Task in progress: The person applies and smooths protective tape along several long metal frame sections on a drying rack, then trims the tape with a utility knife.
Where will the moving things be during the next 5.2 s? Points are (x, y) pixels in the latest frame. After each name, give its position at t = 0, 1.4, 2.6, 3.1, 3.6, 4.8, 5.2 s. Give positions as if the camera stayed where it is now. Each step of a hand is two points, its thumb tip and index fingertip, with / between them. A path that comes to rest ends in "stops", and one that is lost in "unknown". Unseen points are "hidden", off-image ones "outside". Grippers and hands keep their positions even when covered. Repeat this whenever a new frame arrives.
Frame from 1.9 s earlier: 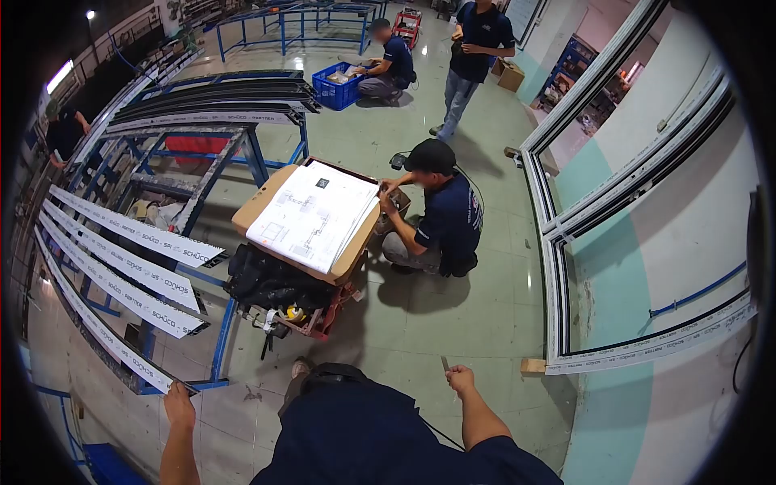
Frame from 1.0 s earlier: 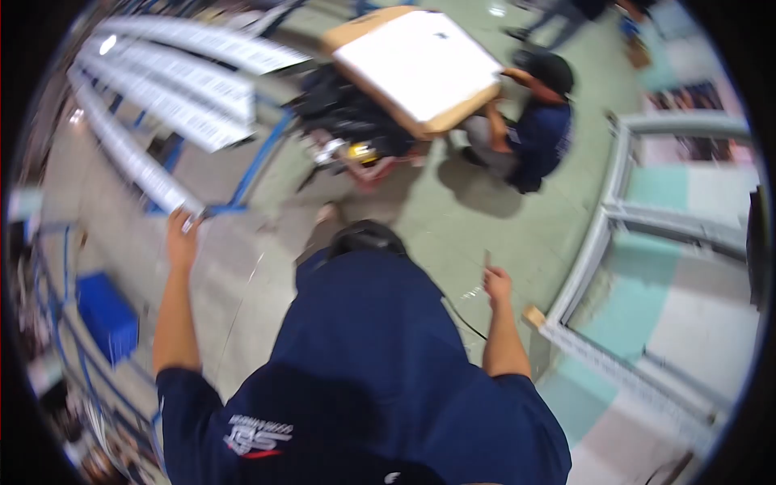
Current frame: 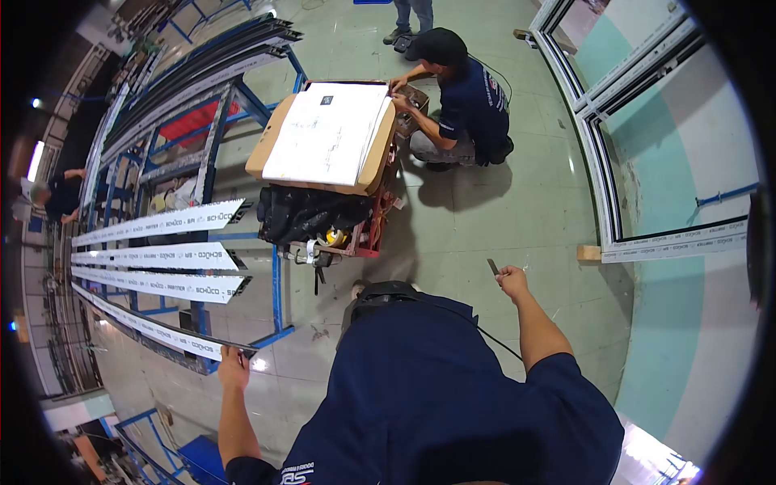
long metal frame section with white tape: (143, 326) (137, 332) (135, 331) (136, 333) (129, 334) (133, 338) (133, 339)

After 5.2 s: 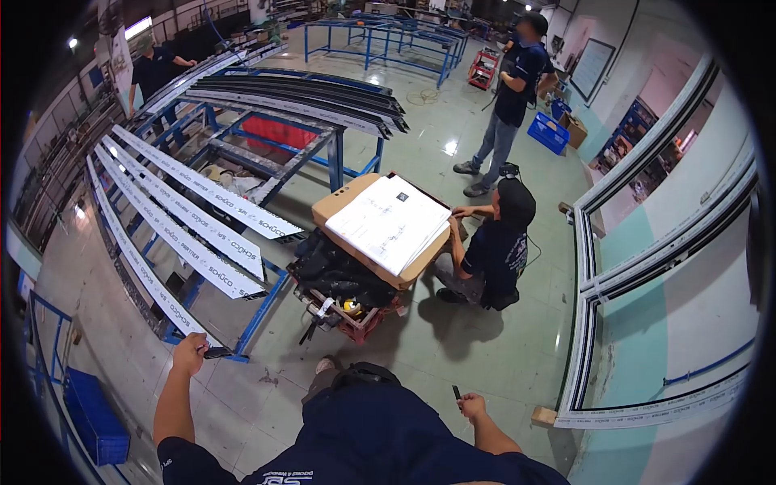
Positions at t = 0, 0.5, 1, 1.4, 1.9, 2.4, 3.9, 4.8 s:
thin metal utility knife blade: (457, 393) (446, 370) (361, 312) (258, 226) (293, 322) (266, 318) (224, 336) (226, 340)
long metal frame section with white tape: (131, 255) (131, 258) (117, 257) (112, 261) (113, 256) (139, 288) (141, 284) (146, 288)
left hand: (205, 351)/(206, 345) (207, 351)/(206, 346) (209, 355)/(205, 349) (213, 350)/(209, 344) (216, 352)/(214, 348) (220, 350)/(218, 347) (217, 345)/(215, 343) (220, 343)/(216, 341)
right hand: (456, 401)/(460, 400) (447, 378)/(451, 378) (398, 89)/(399, 83) (266, 240)/(269, 234) (295, 335)/(299, 334) (272, 334)/(270, 327) (228, 336)/(224, 335) (226, 344)/(227, 342)

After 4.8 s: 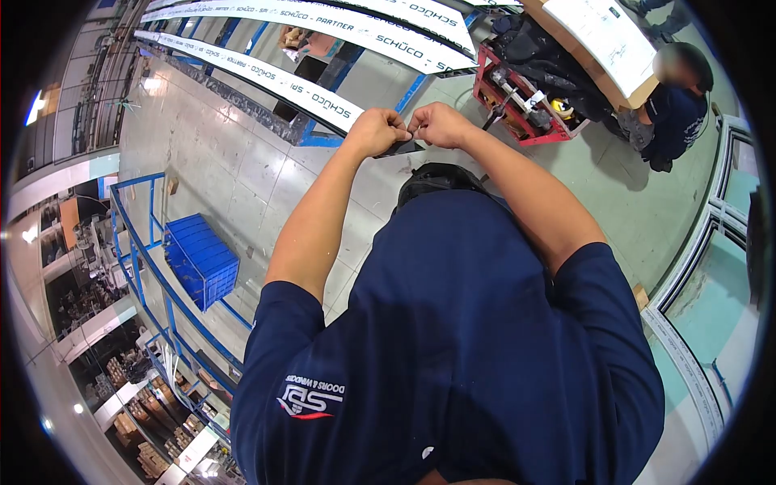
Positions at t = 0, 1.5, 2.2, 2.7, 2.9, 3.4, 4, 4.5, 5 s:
thin metal utility knife blade: (413, 132) (406, 136) (422, 142) (502, 151) (518, 150) (541, 153) (604, 138) (632, 129) (633, 125)
long metal frame section with white tape: (276, 80) (270, 78) (270, 79) (268, 79) (268, 78) (260, 62) stops
left hand: (407, 136)/(399, 133) (401, 130)/(395, 130) (364, 114)/(367, 110) (391, 133)/(369, 121) (384, 156)/(362, 130) (368, 132)/(360, 123) (474, 65)/(471, 54) (485, 69)/(483, 62) (477, 71)/(479, 69)
right hand: (416, 138)/(414, 134) (418, 143)/(412, 140) (441, 141)/(433, 139) (519, 159)/(517, 155) (534, 162)/(532, 157) (553, 172)/(548, 159) (610, 154)/(604, 143) (640, 146)/(633, 137) (640, 141)/(636, 131)

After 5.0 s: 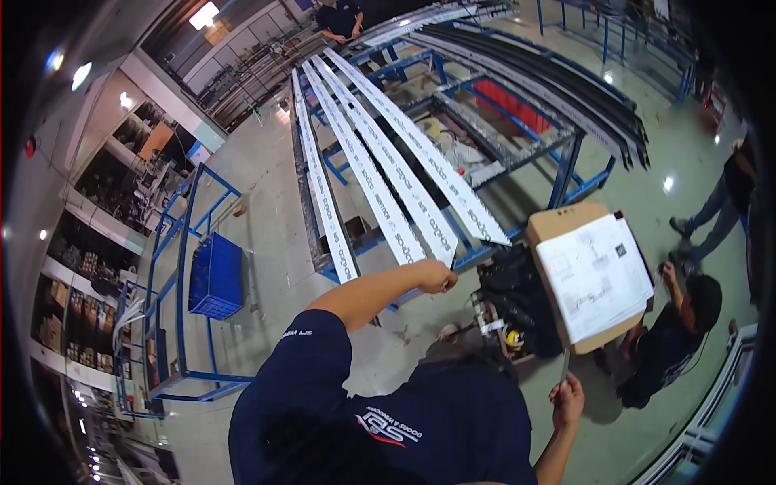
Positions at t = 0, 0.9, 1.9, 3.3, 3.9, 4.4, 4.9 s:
thin metal utility knife blade: (565, 367) (572, 364) (556, 181) (601, 189) (557, 291) (573, 343) (567, 336)
right hand: (563, 382)/(566, 373) (572, 380)/(574, 372) (585, 175)/(584, 169) (621, 191)/(620, 191) (571, 300)/(572, 298) (583, 353)/(583, 353) (576, 345)/(577, 344)

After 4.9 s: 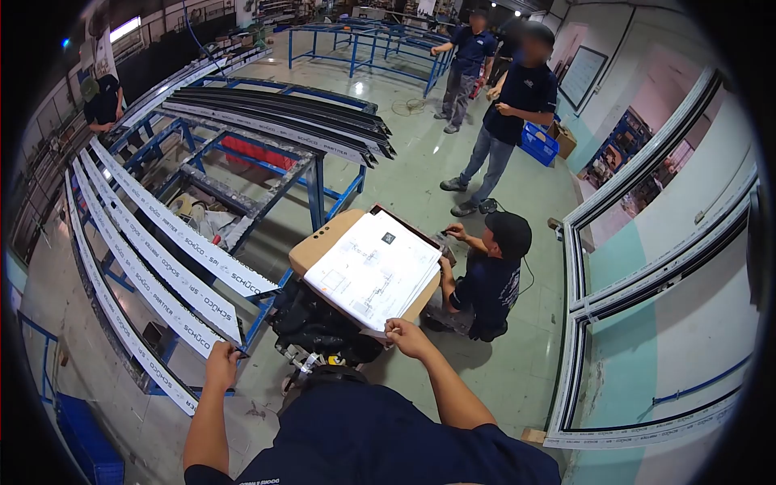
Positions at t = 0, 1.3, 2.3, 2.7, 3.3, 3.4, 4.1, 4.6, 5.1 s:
thin metal utility knife blade: (373, 333) (375, 340) (383, 349) (373, 343) (301, 337) (313, 342) (357, 353) (351, 358) (356, 362)
left hand: (237, 355)/(232, 351) (231, 355)/(225, 350) (229, 361)/(223, 351) (229, 360)/(223, 352) (228, 361)/(224, 353) (228, 360)/(225, 353) (224, 364)/(219, 358) stops
right hand: (388, 335)/(387, 334) (390, 340)/(390, 339) (397, 349)/(397, 348) (386, 340)/(385, 338) (321, 335)/(321, 333) (332, 337)/(332, 336) (373, 353)/(372, 352) (369, 359)/(368, 356) (371, 361)/(371, 360)

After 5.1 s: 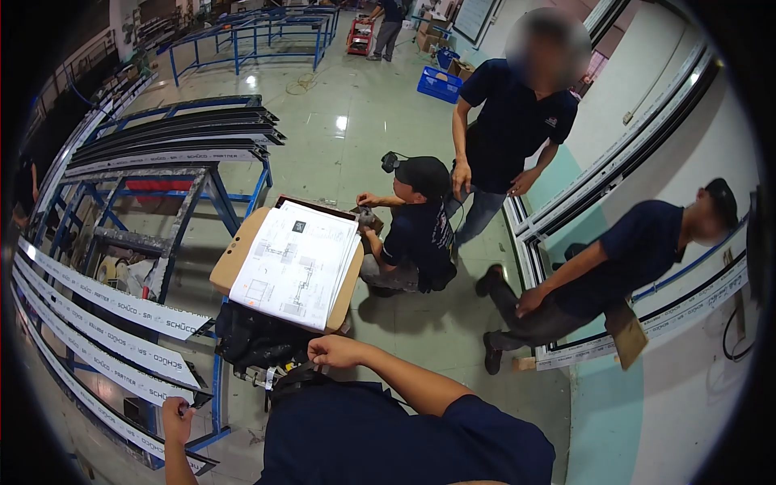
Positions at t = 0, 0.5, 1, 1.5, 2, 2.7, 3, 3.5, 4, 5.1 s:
thin metal utility knife blade: (303, 367) (303, 364) (305, 368) (297, 375) hidden hidden hidden hidden hidden (205, 394)
left hand: (189, 412)/(184, 407) (187, 408)/(183, 406) (189, 416)/(181, 407) (186, 410)/(181, 408) (188, 411)/(183, 407) (186, 410)/(181, 406) (185, 413)/(181, 407) (189, 409)/(181, 402) (196, 396)/(191, 393) (176, 403)/(162, 402)
right hand: (317, 361)/(317, 360) (318, 358)/(318, 358) (322, 363)/(322, 362) (316, 369)/(315, 366) (309, 373)/(309, 372) (300, 379)/(300, 377) (303, 377)/(301, 375) (307, 376)/(304, 374) (302, 380)/(302, 378) (214, 395)/(216, 395)

